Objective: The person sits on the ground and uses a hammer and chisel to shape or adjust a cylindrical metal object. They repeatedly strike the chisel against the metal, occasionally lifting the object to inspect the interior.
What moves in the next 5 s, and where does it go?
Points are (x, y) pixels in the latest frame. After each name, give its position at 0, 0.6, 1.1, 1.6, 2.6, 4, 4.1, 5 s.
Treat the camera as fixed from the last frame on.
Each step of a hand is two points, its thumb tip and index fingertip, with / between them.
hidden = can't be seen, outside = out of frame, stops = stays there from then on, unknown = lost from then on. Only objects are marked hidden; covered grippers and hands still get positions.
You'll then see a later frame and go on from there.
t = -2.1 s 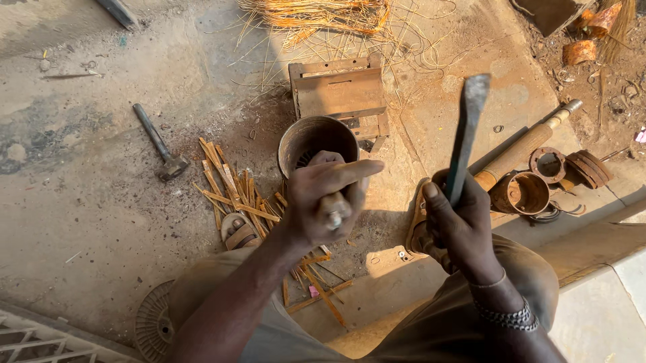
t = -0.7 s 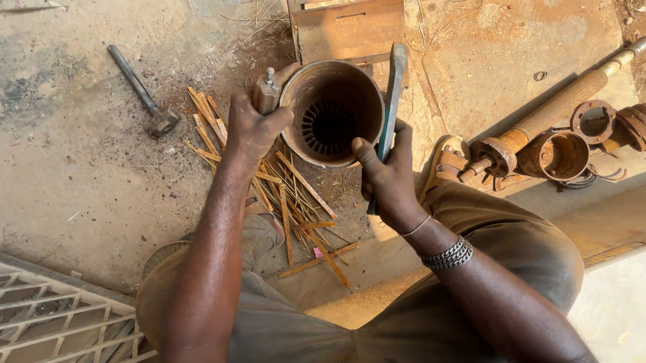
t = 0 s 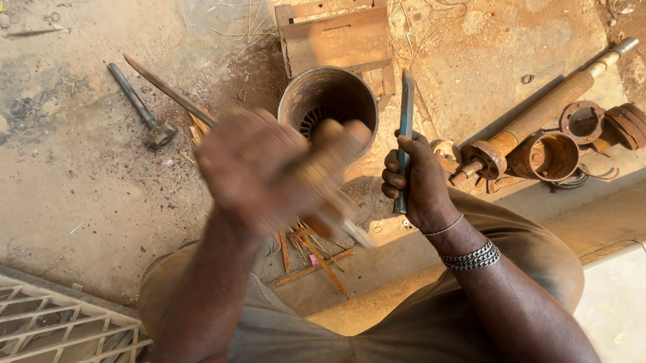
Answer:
blue flat steel chisel: (405, 139) (481, 129) (492, 310) (381, 299) (475, 322) outside outside (456, 358)
long wooden-handled screwdriver: (247, 153) (366, 187) (320, 197) (320, 198) (335, 182) (334, 180) stops
left hand: (346, 233)/(357, 140) (441, 229)/(427, 210) (380, 229)/(349, 229) (379, 226)/(352, 221) (391, 206)/(374, 206) (391, 208)/(373, 203) (391, 205)/(371, 201) (393, 199)/(371, 199)
right hand: (404, 139)/(401, 137) (489, 143)/(476, 119) (455, 361)/(497, 290) outside/(379, 323) outside/(429, 339) outside outside/(419, 351) (442, 345)/(403, 323)

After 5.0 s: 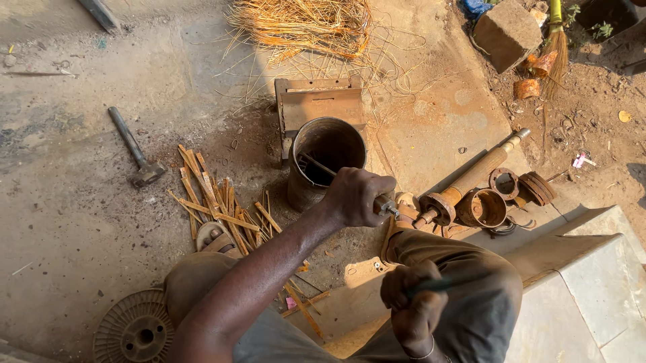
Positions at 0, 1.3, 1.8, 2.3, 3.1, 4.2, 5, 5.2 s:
blue flat steel chisel: (444, 284) (437, 276) (402, 235) (417, 252) (426, 230) (521, 291) (557, 300) (411, 230)
right hand: (435, 274)/(407, 272) (421, 271)/(402, 267) (413, 269)/(393, 270) (423, 290)/(401, 286) (437, 258)/(409, 263) (467, 286)/(441, 269) (514, 314)/(478, 287) (415, 255)/(394, 268)

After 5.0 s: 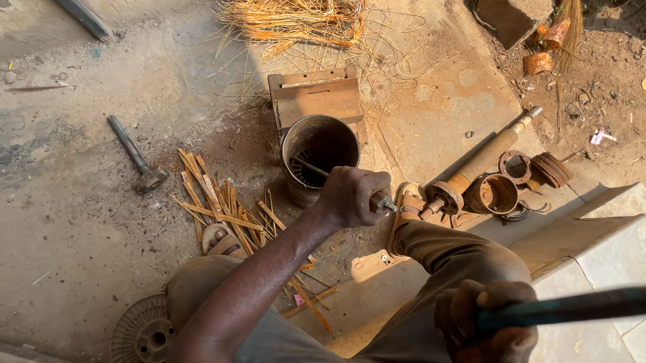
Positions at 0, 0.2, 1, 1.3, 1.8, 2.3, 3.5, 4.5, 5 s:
blue flat steel chisel: (560, 309) (405, 230) (499, 286) (563, 293) (578, 316) (544, 337) (555, 266) (388, 106) (346, 112)
long wooden-handled screwdriver: (347, 185) (346, 182) (343, 182) (345, 185) (344, 185) (344, 186) (344, 188) (198, 159) (278, 159)
left hand: (383, 195)/(371, 198) (386, 189)/(371, 196) (383, 192)/(368, 196) (379, 194)/(369, 200) (384, 194)/(373, 197) (382, 192)/(373, 197) (383, 196)/(367, 198) (111, 118)/(129, 121) (298, 161)/(281, 133)
right hand: (513, 324)/(473, 293) (409, 258)/(389, 270) (441, 266)/(416, 260) (533, 318)/(484, 289) (570, 333)/(522, 295) (438, 272)/(416, 275) (531, 290)/(478, 276) (365, 136)/(367, 127) (353, 145)/(352, 127)

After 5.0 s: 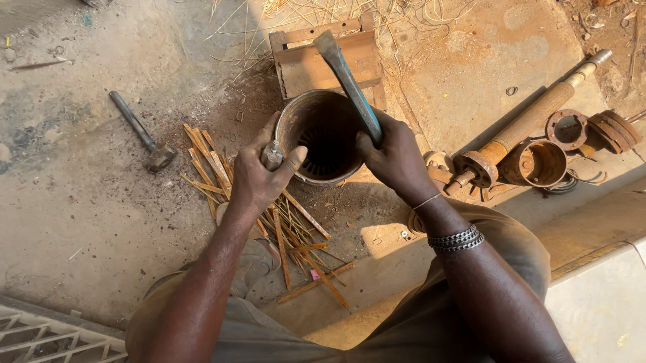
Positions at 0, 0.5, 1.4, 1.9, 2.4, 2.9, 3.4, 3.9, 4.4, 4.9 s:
cylindrical metal motor housing: (322, 137) (352, 143) (342, 167) (323, 143) (327, 159) stops
blue flat steel chisel: (352, 93) (388, 131) (400, 131) (378, 133) (381, 156) outside outside (405, 310) (431, 334) outside
long wooden-handled screwdriver: (272, 155) (303, 110) (259, 179) (221, 249) (324, 235) (324, 228) (336, 230) (341, 230) stops
left hand: (295, 158)/(274, 121) (316, 116)/(316, 98) (308, 141)/(289, 154) (289, 249)/(293, 226) (383, 273)/(389, 266) (380, 267)/(351, 258) (399, 264)/(369, 257) (391, 258)/(368, 255) stops
right hand: (361, 136)/(360, 111) (394, 168)/(399, 165) (374, 155)/(373, 154) (366, 147)/(369, 161) (384, 164)/(368, 169) outside outside (402, 356)/(387, 353) outside outside

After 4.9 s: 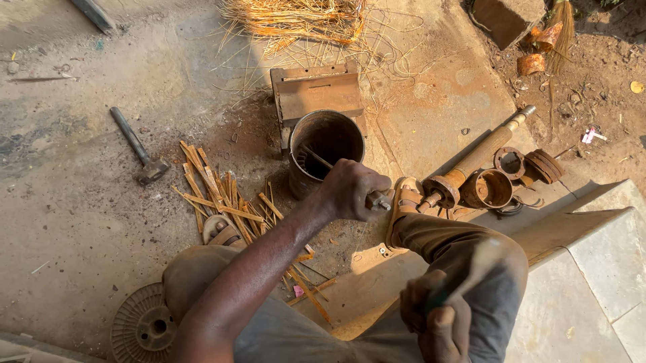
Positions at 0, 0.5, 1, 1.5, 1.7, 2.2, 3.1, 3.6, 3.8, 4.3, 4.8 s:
blue flat steel chisel: (454, 282) (527, 284) (523, 328) (470, 288) (429, 251) (501, 277) (509, 273) (462, 283) (443, 273) (396, 222) (381, 230)
left hand: (387, 201)/(369, 199) (384, 198)/(368, 196) (384, 205)/(374, 202) (395, 201)/(382, 199) (390, 204)/(374, 199) (382, 202)/(369, 197) (384, 198)/(370, 194) (384, 203)/(369, 196) (386, 202)/(372, 195) (393, 193)/(374, 193) (390, 186)/(373, 184)
right hand: (447, 312)/(421, 303) (481, 311)/(445, 295) (490, 325)/(451, 299) (442, 281)/(414, 274) (433, 285)/(408, 290) (482, 301)/(447, 285) (486, 303)/(452, 296) (454, 311)/(428, 301) (437, 283)/(413, 273) (397, 246)/(383, 262) (384, 254)/(377, 263)

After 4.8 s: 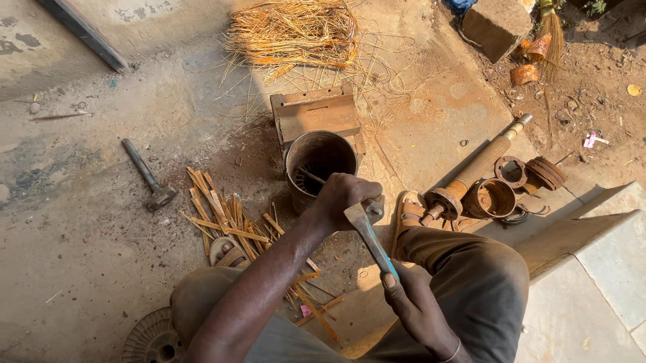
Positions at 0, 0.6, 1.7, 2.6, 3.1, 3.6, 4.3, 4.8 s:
blue flat steel chisel: (376, 250) (447, 249) (547, 340) (555, 351) (514, 310) (459, 277) (455, 246) (511, 256)
left hand: (383, 206)/(366, 205) (378, 220)/(364, 216) (386, 215)/(371, 213) (386, 216)/(372, 213) (388, 210)/(374, 208) (388, 209)/(374, 209) (377, 208)/(363, 210) (379, 213)/(365, 213)
right hand: (380, 275)/(375, 284) (448, 285)/(422, 289) (515, 346)/(476, 310) (515, 346)/(465, 317) (484, 315)/(454, 285) (442, 270)/(418, 267) (463, 281)/(431, 286) (505, 308)/(463, 300)

